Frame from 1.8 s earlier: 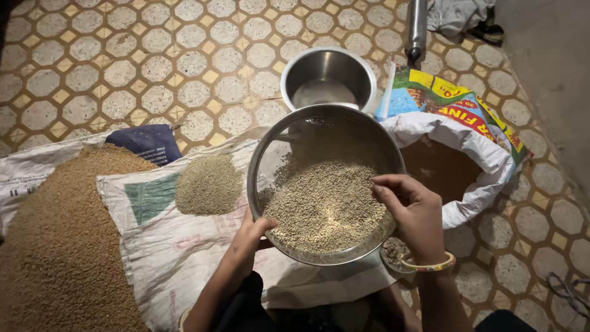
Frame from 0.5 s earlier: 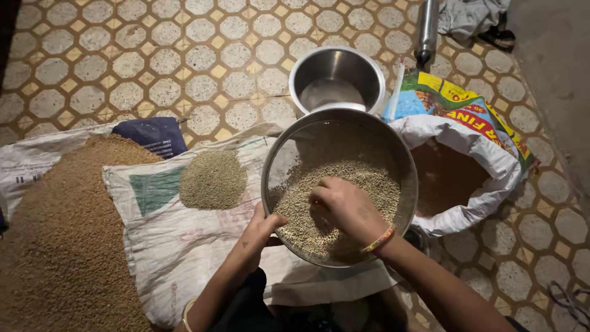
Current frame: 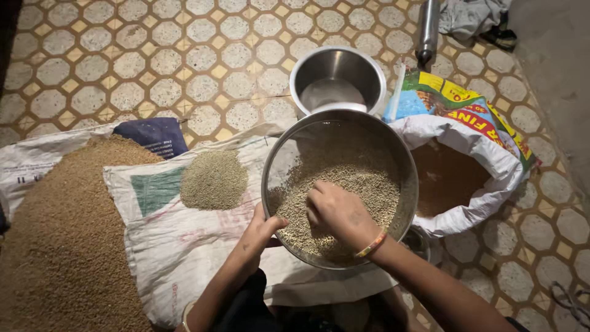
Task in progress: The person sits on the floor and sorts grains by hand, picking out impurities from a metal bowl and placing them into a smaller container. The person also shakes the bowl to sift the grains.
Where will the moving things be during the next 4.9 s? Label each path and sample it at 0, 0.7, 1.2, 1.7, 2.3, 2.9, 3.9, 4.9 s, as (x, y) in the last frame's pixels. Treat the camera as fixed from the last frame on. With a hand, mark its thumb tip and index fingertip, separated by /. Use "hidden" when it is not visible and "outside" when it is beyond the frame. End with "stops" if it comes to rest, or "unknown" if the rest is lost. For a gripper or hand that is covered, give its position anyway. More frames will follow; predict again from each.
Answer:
round metal sieve with grains: (339, 188) (338, 186) (339, 186) (339, 188) (336, 186) (336, 187) (334, 185) (327, 180)
left hand: (283, 220)/(280, 201) (281, 218)/(279, 200) (282, 218)/(280, 202) (282, 220)/(280, 203) (281, 218)/(278, 202) (280, 219)/(278, 199) (279, 218)/(276, 199) (275, 216)/(262, 191)
right hand: (310, 207)/(317, 203) (328, 206)/(335, 203) (309, 211)/(313, 207) (314, 205)/(318, 201) (333, 210)/(327, 219) (334, 214)/(325, 221) (326, 226)/(329, 220) (354, 202)/(356, 197)

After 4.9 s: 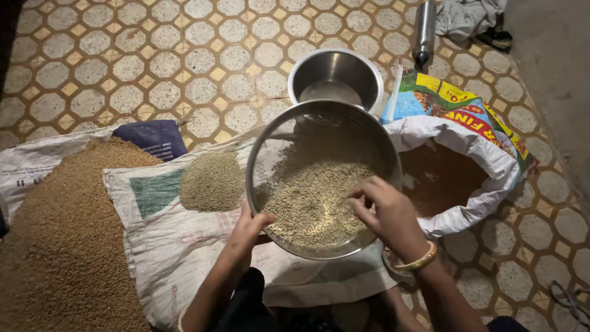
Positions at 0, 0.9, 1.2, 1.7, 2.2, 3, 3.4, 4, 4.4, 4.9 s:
round metal sieve with grains: (324, 180) (301, 164) (305, 166) (324, 179) (329, 181) (337, 185) (338, 185) (344, 192) (341, 184) (341, 183)
left hand: (272, 216)/(260, 191) (255, 211)/(247, 196) (259, 211)/(250, 196) (270, 218)/(263, 195) (275, 217)/(270, 193) (281, 217)/(279, 199) stops
right hand: (351, 202)/(353, 196) (380, 224)/(384, 215) (380, 211)/(389, 204) (324, 231)/(308, 225) (361, 192)/(349, 170) (369, 170)/(362, 152) (314, 236)/(308, 229) (321, 178)/(313, 161) (360, 168)/(367, 153) (388, 195)/(376, 173)

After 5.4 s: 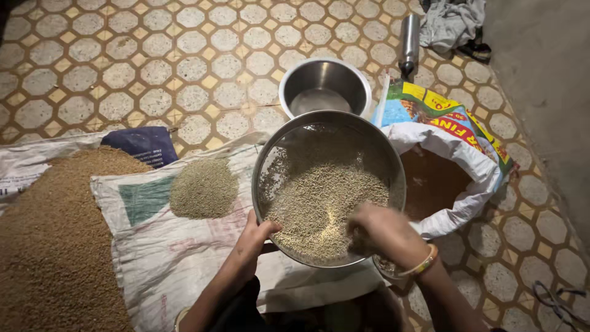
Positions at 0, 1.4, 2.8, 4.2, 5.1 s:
right hand: (359, 234)/(352, 228) (346, 203)/(333, 193) (298, 209)/(304, 202) (308, 244)/(304, 249) (320, 230)/(317, 226)

